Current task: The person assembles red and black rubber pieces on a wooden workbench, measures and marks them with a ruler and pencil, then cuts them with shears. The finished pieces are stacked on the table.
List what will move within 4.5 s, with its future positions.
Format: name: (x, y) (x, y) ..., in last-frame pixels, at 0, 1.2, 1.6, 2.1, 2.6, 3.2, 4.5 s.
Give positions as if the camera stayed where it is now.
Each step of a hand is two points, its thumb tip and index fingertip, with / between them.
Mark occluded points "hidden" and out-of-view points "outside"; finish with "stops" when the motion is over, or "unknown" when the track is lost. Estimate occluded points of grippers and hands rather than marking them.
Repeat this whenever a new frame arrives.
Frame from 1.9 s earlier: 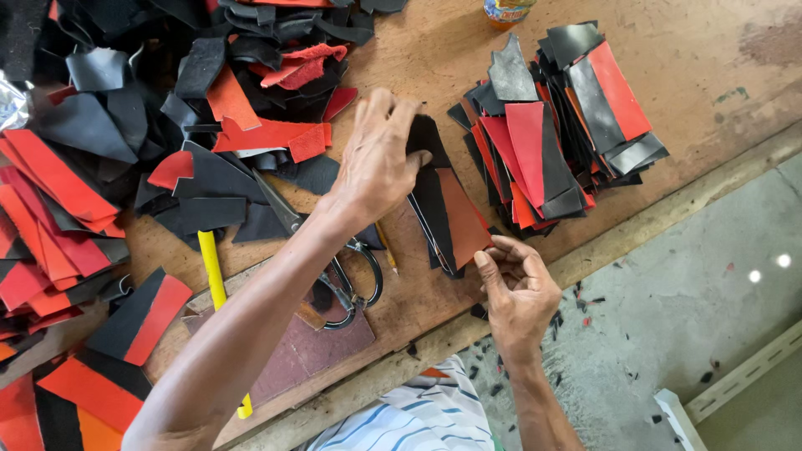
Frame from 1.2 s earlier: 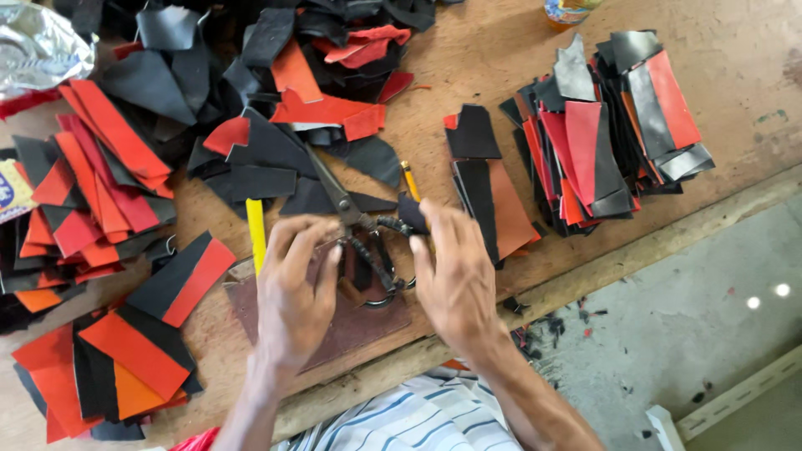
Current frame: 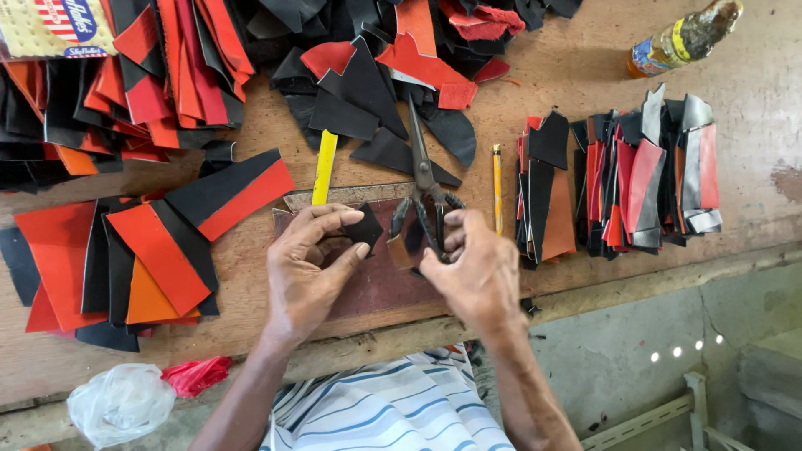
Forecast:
black-handled metal shears: (426, 188) (407, 126) (407, 126) (407, 126) (408, 116) (419, 102) (419, 102)
yellow ruler: (318, 198) (318, 198) (318, 198) (318, 198) (318, 198) (276, 196) (268, 216)
small black rubber offcut: (362, 227) (370, 242) (406, 259) (321, 219) (224, 172) stops
red and black two-tone rubber panel: (233, 195) (233, 195) (233, 195) (240, 189) (332, 232) (370, 239) (356, 251)
black rectangular rubber piece: (343, 116) (343, 116) (343, 116) (343, 116) (343, 116) (343, 116) (429, 199)
left hand: (365, 250)/(359, 215) (367, 260)/(356, 215) (395, 258)/(397, 240) (240, 207)/(217, 160) (314, 241)/(304, 229) (288, 228)/(273, 185) (357, 315)/(342, 197)
right hand: (427, 253)/(452, 221) (475, 354)/(457, 343) (485, 340)/(473, 321) (461, 182)/(484, 144) (399, 202)/(400, 177) (392, 294)/(391, 237) (430, 227)/(443, 187)

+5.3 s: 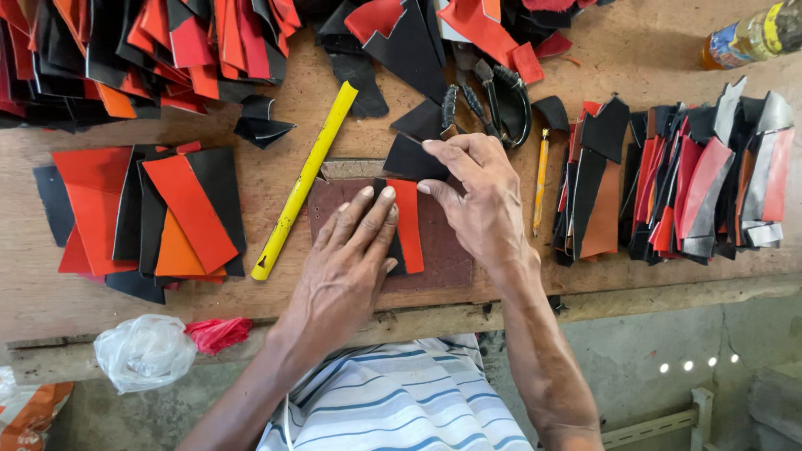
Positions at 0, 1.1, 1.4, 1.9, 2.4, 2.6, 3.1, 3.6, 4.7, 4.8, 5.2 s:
black rectangular rubber piece: (415, 159) (423, 154) (376, 155) (387, 165) stops
large black triangular rubber scrap: (410, 50) (410, 50) (410, 50) (410, 50) (410, 50) (410, 50) (410, 50) (410, 50) (410, 50) (410, 50) (406, 26)
left hand: (391, 262)/(391, 207) (396, 262)/(402, 204) (397, 261)/(400, 199) (417, 277)/(401, 202) (416, 286)/(403, 208) (412, 287)/(403, 205) (410, 283)/(402, 208) (392, 284)/(403, 213) stops
right hand: (421, 187)/(428, 141) (400, 137)/(376, 119) (365, 169)/(335, 143) (405, 146)/(385, 139) (407, 148)/(385, 140) (431, 124)/(402, 109) (441, 167)/(433, 130) (423, 181)/(417, 148) (436, 163)/(445, 129) (441, 142)/(448, 113) (411, 60)/(425, 47)

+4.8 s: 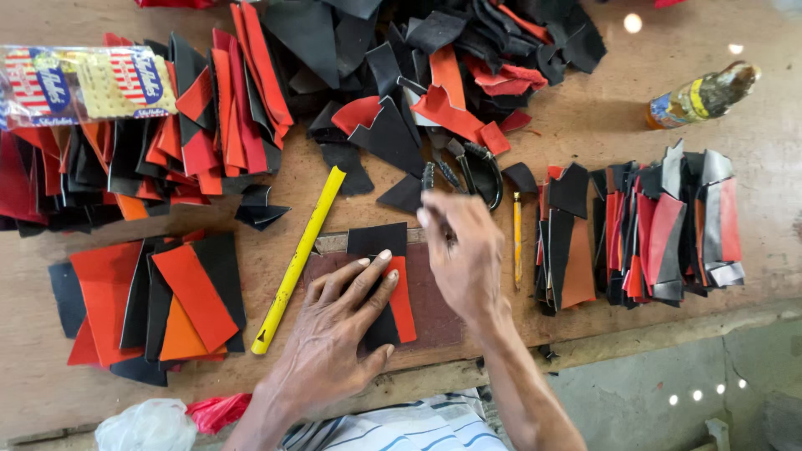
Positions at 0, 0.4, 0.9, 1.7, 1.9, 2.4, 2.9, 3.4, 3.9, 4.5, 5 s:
large black triangular rubber scrap: (390, 135) (384, 121) (362, 160) stops
jagged red rubber scrap: (452, 118) (452, 118) (452, 118) (422, 103) (423, 112) (429, 152) (429, 152) (429, 152) hidden hidden hidden
bunch of red and black rubber scraps: (505, 78) (505, 78) (505, 78) (505, 78) (505, 78) (505, 78) (501, 77) (416, 94) (427, 106) stops
curved black rubber scrap: hidden hidden hidden hidden hidden hidden hidden hidden (461, 20) (365, 268) hidden
left hand: (390, 354)/(390, 274) (387, 356)/(390, 273) (387, 354)/(388, 273) (386, 356)/(386, 276) (385, 359)/(387, 275) (386, 354)/(387, 273) (388, 353)/(391, 272) (386, 357)/(389, 276) (399, 364)/(390, 277) (358, 288)/(350, 250) (389, 200)/(383, 142)
right hand: (421, 217)/(426, 192) (390, 148)/(402, 137) (402, 139)/(406, 118) (398, 105)/(410, 47) (397, 82)/(400, 46) (378, 214)/(375, 193) (440, 91)/(516, 46) (447, 62)/(439, 89) (495, 22)/(506, 48) (377, 280)/(379, 258) (512, 36)/(514, 4)

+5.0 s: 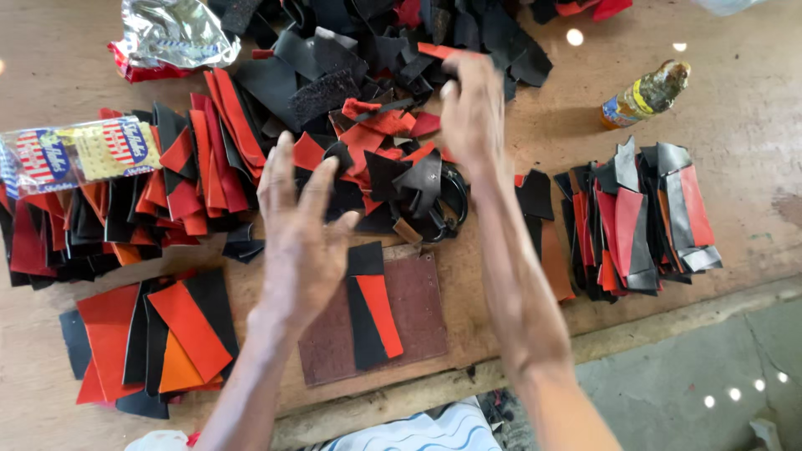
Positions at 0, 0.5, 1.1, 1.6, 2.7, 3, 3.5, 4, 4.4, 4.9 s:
red rubber strip: (449, 54) (466, 84) (414, 326) (384, 361) (363, 378) (361, 378) (370, 377) stops
left hand: (352, 223)/(339, 172) (421, 223)/(411, 137) (383, 326)/(377, 306) (341, 373)/(347, 360) (320, 388)/(322, 371) (321, 380)/(322, 367) (359, 321)/(369, 275) (362, 337)/(380, 298) (373, 368)/(378, 302) (371, 366)/(379, 303)
right hand: (444, 68)/(440, 42) (455, 34)/(467, 54) (408, 349)/(412, 314) (416, 368)/(419, 328) (402, 384)/(402, 338) (397, 387)/(392, 347) (398, 385)/(388, 353) (399, 384)/(395, 352) (397, 384)/(394, 360) (393, 379)/(401, 351)

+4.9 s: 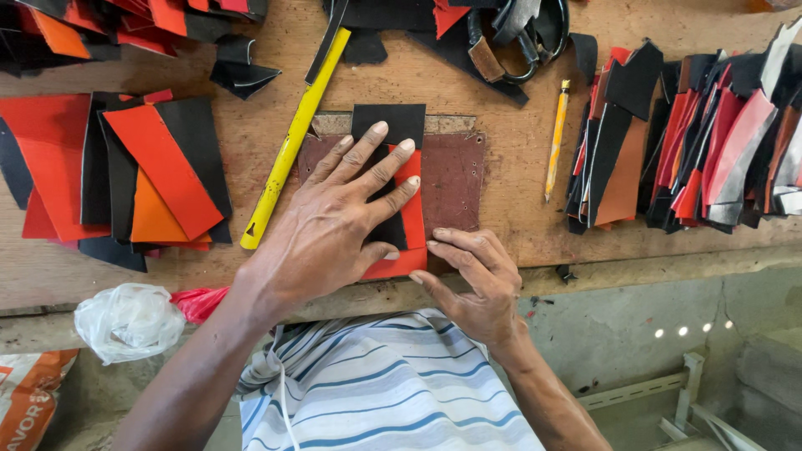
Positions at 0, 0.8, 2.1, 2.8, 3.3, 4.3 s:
left hand: (393, 254)/(416, 182) (395, 252)/(416, 179) (386, 243)/(422, 201) (398, 254)/(419, 202) (399, 254)/(421, 200) (399, 246)/(412, 164)
right hand: (414, 273)/(431, 244) (422, 281)/(425, 244) (420, 259)/(433, 265) (423, 283)/(451, 236) (415, 279)/(434, 235) (419, 274)/(442, 230)

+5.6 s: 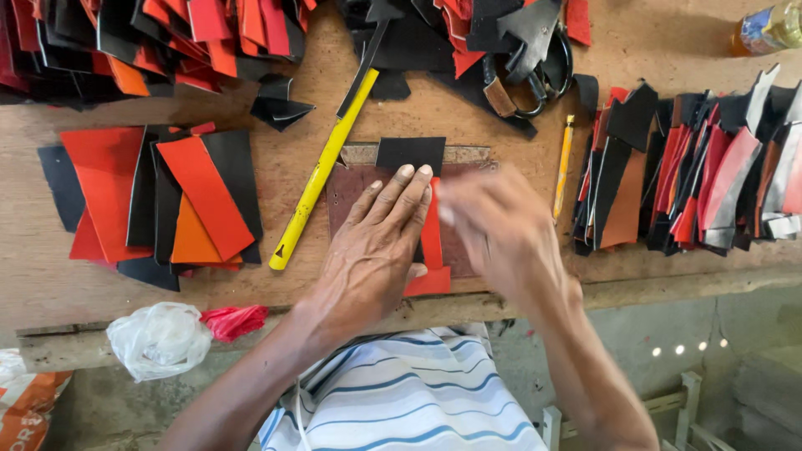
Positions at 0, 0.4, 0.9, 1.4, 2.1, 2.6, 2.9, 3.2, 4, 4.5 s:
yellow ruler: (323, 169) (323, 169) (323, 169) (323, 169) (323, 169) (323, 169) (323, 169) (308, 167) (546, 85) hidden
textured grey-black rubber scrap: (390, 86) (390, 86) (390, 86) (390, 86) (390, 86) (390, 86) (396, 98) (402, 109) (418, 137) hidden
left hand: (418, 274)/(425, 188) (411, 249)/(422, 189) (412, 252)/(420, 198) (423, 278)/(427, 190) (411, 277)/(428, 196) (406, 277)/(424, 195) (409, 275)/(425, 190) (407, 276)/(425, 191) (410, 282)/(431, 193) (412, 282)/(433, 194)
right hand: (445, 214)/(444, 194) (337, 129)/(326, 109) (395, 122)/(399, 108) (443, 242)/(455, 199) (422, 300)/(435, 272) (400, 149)/(389, 131) (348, 98)/(342, 88) (348, 103)/(339, 96) (496, 187)/(535, 153) outside/(551, 10)

